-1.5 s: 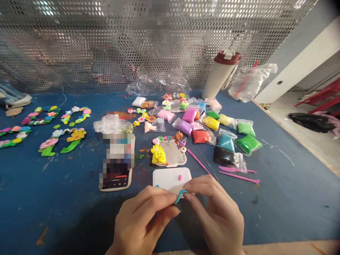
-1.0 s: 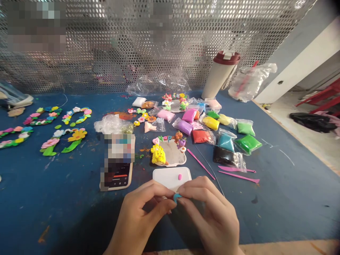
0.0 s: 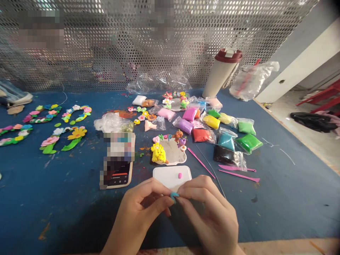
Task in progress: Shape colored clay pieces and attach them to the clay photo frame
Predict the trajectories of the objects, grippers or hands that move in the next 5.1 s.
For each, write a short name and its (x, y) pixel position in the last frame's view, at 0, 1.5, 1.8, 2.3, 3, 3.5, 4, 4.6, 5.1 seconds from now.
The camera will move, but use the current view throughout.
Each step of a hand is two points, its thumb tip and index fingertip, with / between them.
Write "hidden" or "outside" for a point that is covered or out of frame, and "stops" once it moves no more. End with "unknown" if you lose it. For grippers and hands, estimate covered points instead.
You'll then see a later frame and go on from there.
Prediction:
blue clay strip shaped into a letter: (174, 195) (172, 193) (171, 189) (168, 188) (171, 193) (176, 187) (181, 183) (178, 184) (173, 187)
left hand: (172, 195)/(173, 205) (171, 193)/(174, 193) (168, 193)/(173, 190) (167, 191)/(173, 184) (165, 193)/(169, 181) (173, 199)/(180, 186) (174, 204)/(185, 180) (173, 200)/(177, 181) (163, 193)/(171, 187)
right hand: (183, 194)/(178, 200) (181, 194)/(176, 201) (182, 195)/(173, 198) (187, 193)/(180, 189) (178, 191)/(171, 190) (182, 187)/(176, 186) (188, 184)/(181, 178) (186, 184)/(179, 182) (182, 188)/(179, 179)

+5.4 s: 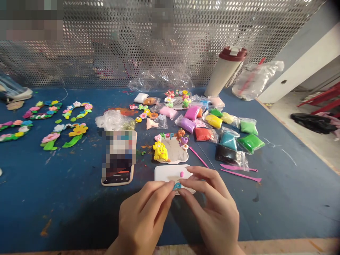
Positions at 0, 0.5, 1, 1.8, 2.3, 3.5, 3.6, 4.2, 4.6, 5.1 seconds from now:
blue clay strip shaped into a letter: (177, 186) (176, 186) (175, 186) (185, 176) (172, 135) stops
left hand: (168, 192)/(176, 185) (168, 190)/(174, 182) (166, 190)/(173, 185) (162, 194)/(168, 182) (132, 174)/(138, 174) (146, 163)/(153, 168) (146, 164)/(153, 169) (146, 164)/(153, 169) (144, 164)/(152, 169) (144, 163)/(151, 167)
right hand: (185, 185)/(180, 186) (185, 186)/(180, 187) (182, 186)/(179, 185) (192, 175)/(188, 176) (176, 132)/(173, 135) (175, 132)/(178, 134) (176, 132)/(178, 134) (180, 134)/(179, 139) (182, 146)/(175, 153) (176, 143)/(176, 145)

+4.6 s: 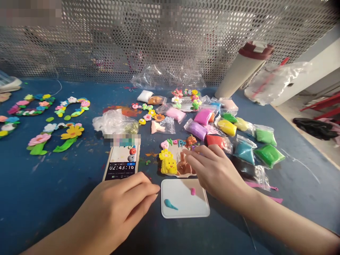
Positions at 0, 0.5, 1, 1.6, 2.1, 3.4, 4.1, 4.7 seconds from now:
teardrop-shaped blue clay lump: (169, 204) (169, 204) (169, 204) (169, 204) (169, 204) hidden (185, 221) (187, 216)
bag of blue clay: (245, 149) (245, 149) (245, 149) (245, 149) (245, 149) (245, 149) (245, 149) (249, 143)
left hand: (154, 190)/(163, 194) (153, 187)/(162, 191) (153, 188)/(161, 192) (152, 187)/(161, 191) (152, 203)/(143, 218) (191, 240)/(197, 247) (189, 227)/(187, 246) (190, 227)/(202, 221)
right hand: (197, 161)/(187, 167) (190, 156)/(187, 156) (189, 156)/(188, 155) (189, 157)/(187, 158) (254, 159)/(251, 162) outside (217, 225)/(201, 221) (247, 143)/(255, 136)

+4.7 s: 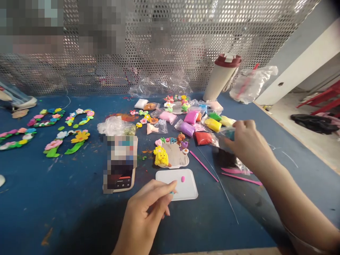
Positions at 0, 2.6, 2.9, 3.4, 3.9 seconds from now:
teardrop-shaped blue clay lump: (173, 192) hidden hidden hidden (168, 225)
bag of blue clay: (228, 135) (178, 208) (175, 205) (180, 212) (172, 194)
left hand: (172, 194)/(181, 190) (184, 240)/(168, 237) (185, 214)/(167, 230) (175, 203)/(164, 228) (180, 220)/(187, 217)
right hand: (224, 135)/(230, 129) (172, 215)/(170, 239) (175, 207)/(191, 242) (189, 214)/(208, 241) (181, 203)/(192, 225)

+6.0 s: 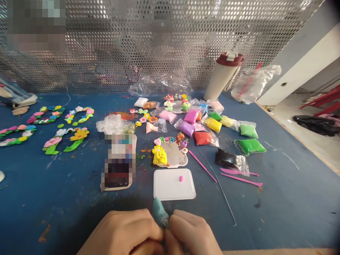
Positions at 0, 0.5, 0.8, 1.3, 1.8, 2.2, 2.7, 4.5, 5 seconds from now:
bag of blue clay: hidden (158, 215) (165, 224) (169, 217) (176, 201) (174, 211) (172, 211) hidden (235, 140)
bag of orange-brown clay: (150, 105) (150, 105) (150, 105) (150, 105) (150, 105) (150, 105) (150, 105) (150, 105) (156, 127)

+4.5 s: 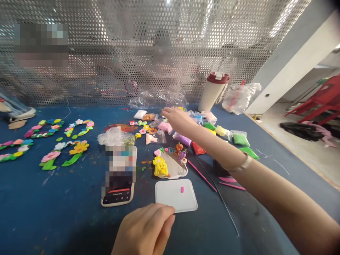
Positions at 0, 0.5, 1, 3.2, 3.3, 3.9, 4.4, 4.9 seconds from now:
bag of orange-brown clay: (150, 117) (158, 139) (172, 179) (198, 220) (194, 209) (187, 223) (186, 222) (185, 220)

